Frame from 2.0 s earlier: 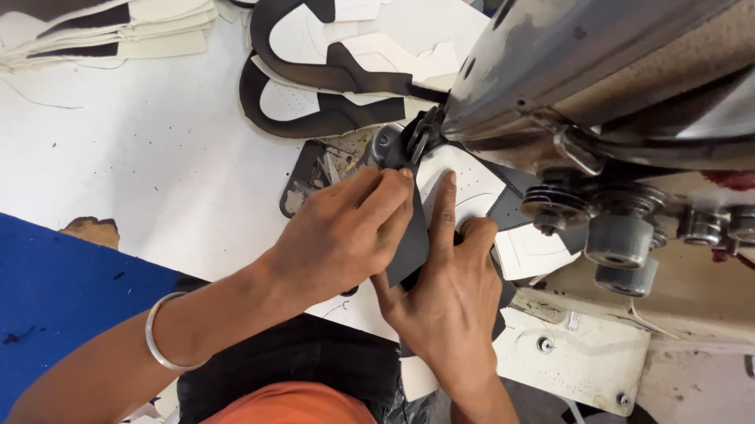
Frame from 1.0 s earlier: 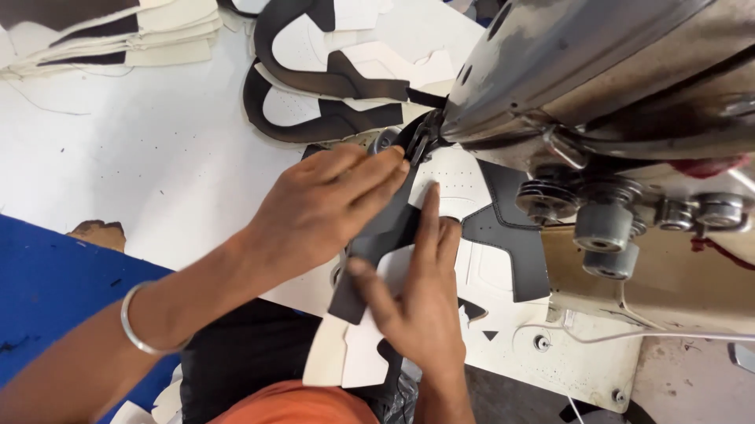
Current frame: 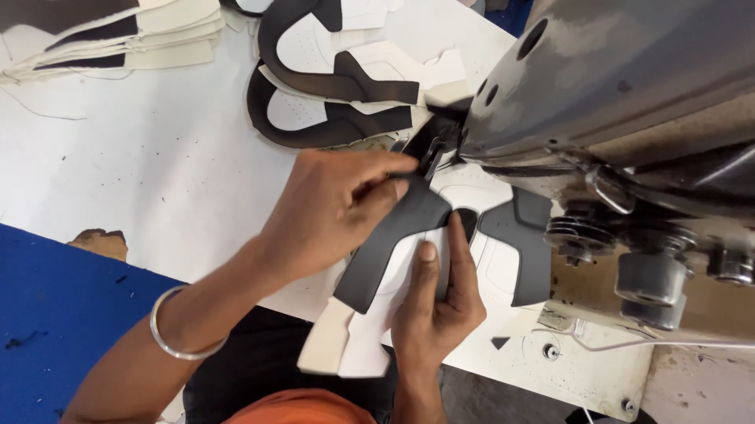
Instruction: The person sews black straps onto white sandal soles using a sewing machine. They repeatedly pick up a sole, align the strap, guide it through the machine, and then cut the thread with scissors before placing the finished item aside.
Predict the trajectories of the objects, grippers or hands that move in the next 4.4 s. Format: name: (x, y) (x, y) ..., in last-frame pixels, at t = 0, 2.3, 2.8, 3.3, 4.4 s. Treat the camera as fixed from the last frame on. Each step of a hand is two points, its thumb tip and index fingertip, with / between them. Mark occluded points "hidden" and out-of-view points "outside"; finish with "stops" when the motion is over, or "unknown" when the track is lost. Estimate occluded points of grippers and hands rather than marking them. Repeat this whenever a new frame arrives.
white shoe upper with stitched black trim: (446, 236) (459, 171) (455, 166) (457, 175) (436, 113)
left hand: (399, 187)/(412, 164) (402, 157)/(422, 120) (411, 173)/(429, 141) (407, 178)/(428, 144) (364, 84)/(310, 16)

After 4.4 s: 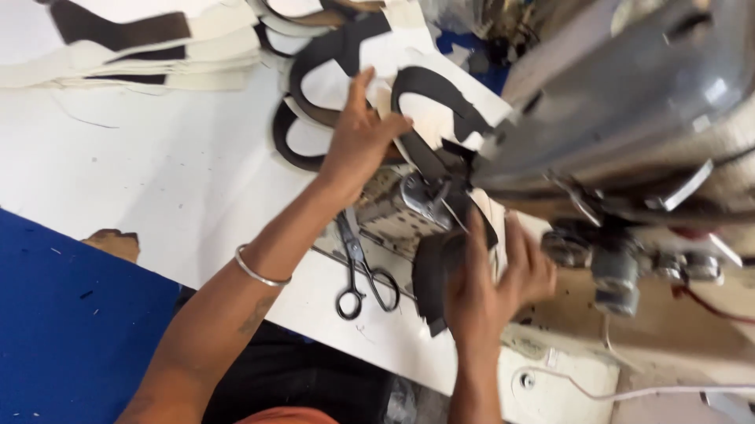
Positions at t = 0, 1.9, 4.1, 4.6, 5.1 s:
white shoe upper with stitched black trim: (448, 147) (464, 198) stops
white shoe upper with black side panels: hidden hidden (108, 73) (88, 55) (259, 194)
black-handled scissors: (356, 259) (379, 289) stops
left hand: (405, 117)/(363, 61) (312, 130)/(301, 130) outside (1, 98)/outside outside
right hand: (473, 263)/(472, 222) (379, 336)/(388, 333) unknown

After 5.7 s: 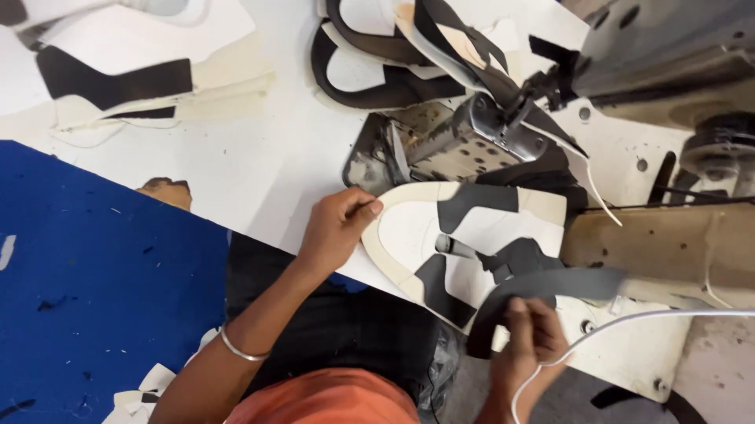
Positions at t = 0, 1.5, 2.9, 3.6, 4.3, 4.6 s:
white shoe upper with black side panels: (460, 247) (463, 242) (416, 329) (410, 326) (418, 190) (420, 196)
curved black strap: (531, 286) (384, 201) (396, 278) (418, 278) (422, 108) (414, 113)
left hand: (380, 202)/(377, 209) (365, 214)/(366, 207) (376, 286)/(368, 293) (415, 289)/(402, 285) (445, 90)/(468, 94) (446, 83)/(466, 86)
right hand: (519, 304)/(520, 299) (372, 223)/(378, 228) (475, 277)/(471, 281) (471, 279)/(468, 272) (518, 119)/(521, 106) (515, 122)/(522, 111)

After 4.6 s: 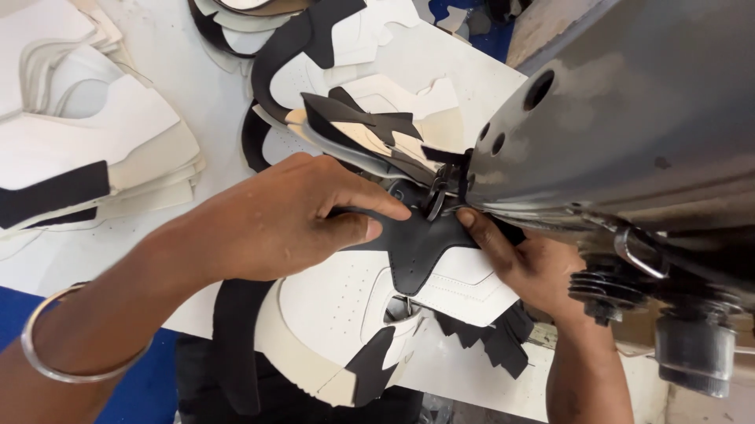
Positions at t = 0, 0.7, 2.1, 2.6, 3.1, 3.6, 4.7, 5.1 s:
white shoe upper with black side panels: (377, 306) (433, 299) (487, 265) (493, 269) (489, 263) (495, 269) (498, 278) (487, 286)
curved black strap: (354, 236) (357, 242) (424, 265) (426, 256) (418, 243) (422, 245) (413, 249) (408, 248)
left hand: (376, 226)/(403, 215) (391, 245)/(408, 206) (433, 286)/(427, 240) (424, 326)/(430, 290) (420, 300)/(428, 280) (417, 299)/(417, 285) (401, 300)/(413, 276) (394, 310)/(406, 289)
right hand: (470, 223)/(476, 207) (446, 388)/(408, 289) (528, 296)/(474, 228) (532, 278)/(463, 226) (527, 291)/(468, 232) (485, 323)/(465, 256) (472, 335)/(453, 241) (436, 338)/(458, 250)

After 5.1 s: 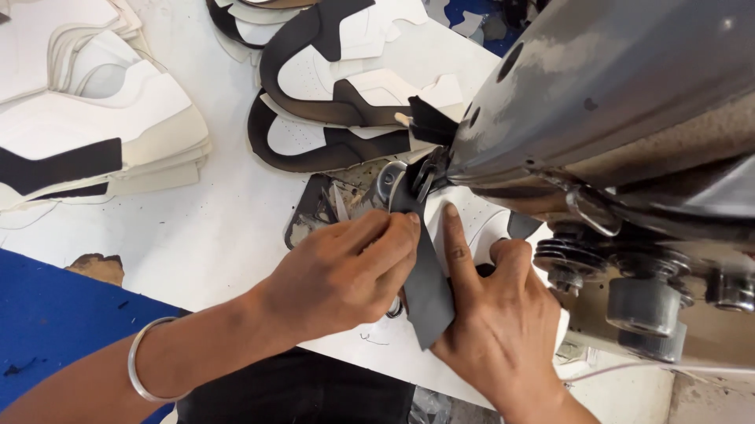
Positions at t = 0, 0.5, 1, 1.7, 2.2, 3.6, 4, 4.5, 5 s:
white shoe upper with stitched black trim: (348, 77) (348, 77) (348, 77) (348, 77) (348, 77) (348, 77) (348, 77) (348, 77) (306, 64)
white shoe upper with black side panels: (478, 241) (477, 249) (471, 264) (464, 282) (452, 276) (467, 236) (463, 201) (463, 179) (345, 154)
curved black strap: (407, 203) (410, 203) (413, 202) (417, 196) (417, 189) (439, 112) (420, 96) (383, 70) (246, 123)
black-handled scissors: (393, 304) (393, 304) (393, 304) (393, 304) (393, 304) (393, 304) (393, 304) (393, 304) (346, 281)
left hand: (389, 255)/(402, 234) (402, 257)/(406, 238) (386, 259)/(408, 230) (389, 241)/(408, 220) (397, 243)/(416, 201) (428, 183)/(451, 167) (425, 196)/(440, 169) (414, 180)/(422, 153) (370, 128)/(341, 50)
right hand: (429, 297)/(453, 208) (400, 317)/(463, 205) (376, 317)/(466, 224) (350, 310)/(464, 232) (433, 285)/(464, 241) (469, 222)/(481, 191) (471, 219)/(477, 185) (484, 216)/(493, 195) (363, 334)/(385, 289)

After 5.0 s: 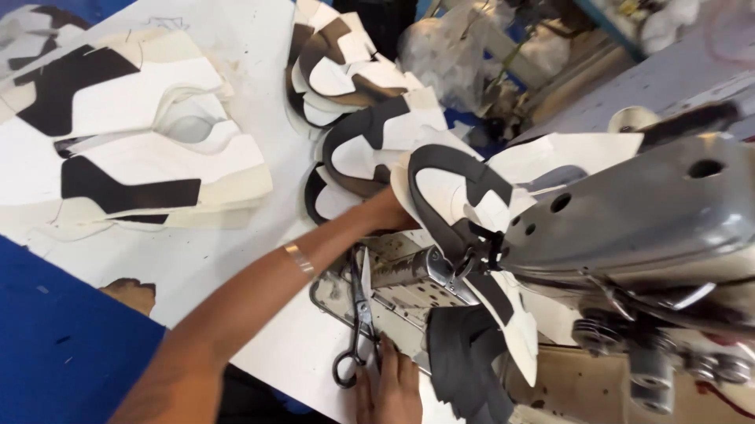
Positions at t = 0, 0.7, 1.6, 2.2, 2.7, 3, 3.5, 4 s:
white shoe upper with stitched black trim: (383, 147) (482, 48) (391, 149) stops
white shoe upper with black side panels: (124, 135) (124, 135) (124, 135) (133, 108) (229, 242) (309, 353) (425, 344) (431, 352)
curved black strap: hidden hidden hidden (477, 312) outside (492, 401) (375, 346) (347, 309)
black-handled scissors: (363, 320) (461, 281) (376, 395) stops
left hand: (415, 199)/(407, 144) (434, 90)/(430, 64) (299, 281)/(291, 277) (37, 145)/outside unknown
right hand: (364, 375)/(391, 334) (511, 370)/(406, 286) (423, 348)/(438, 338) (441, 323)/(455, 334) outside unknown

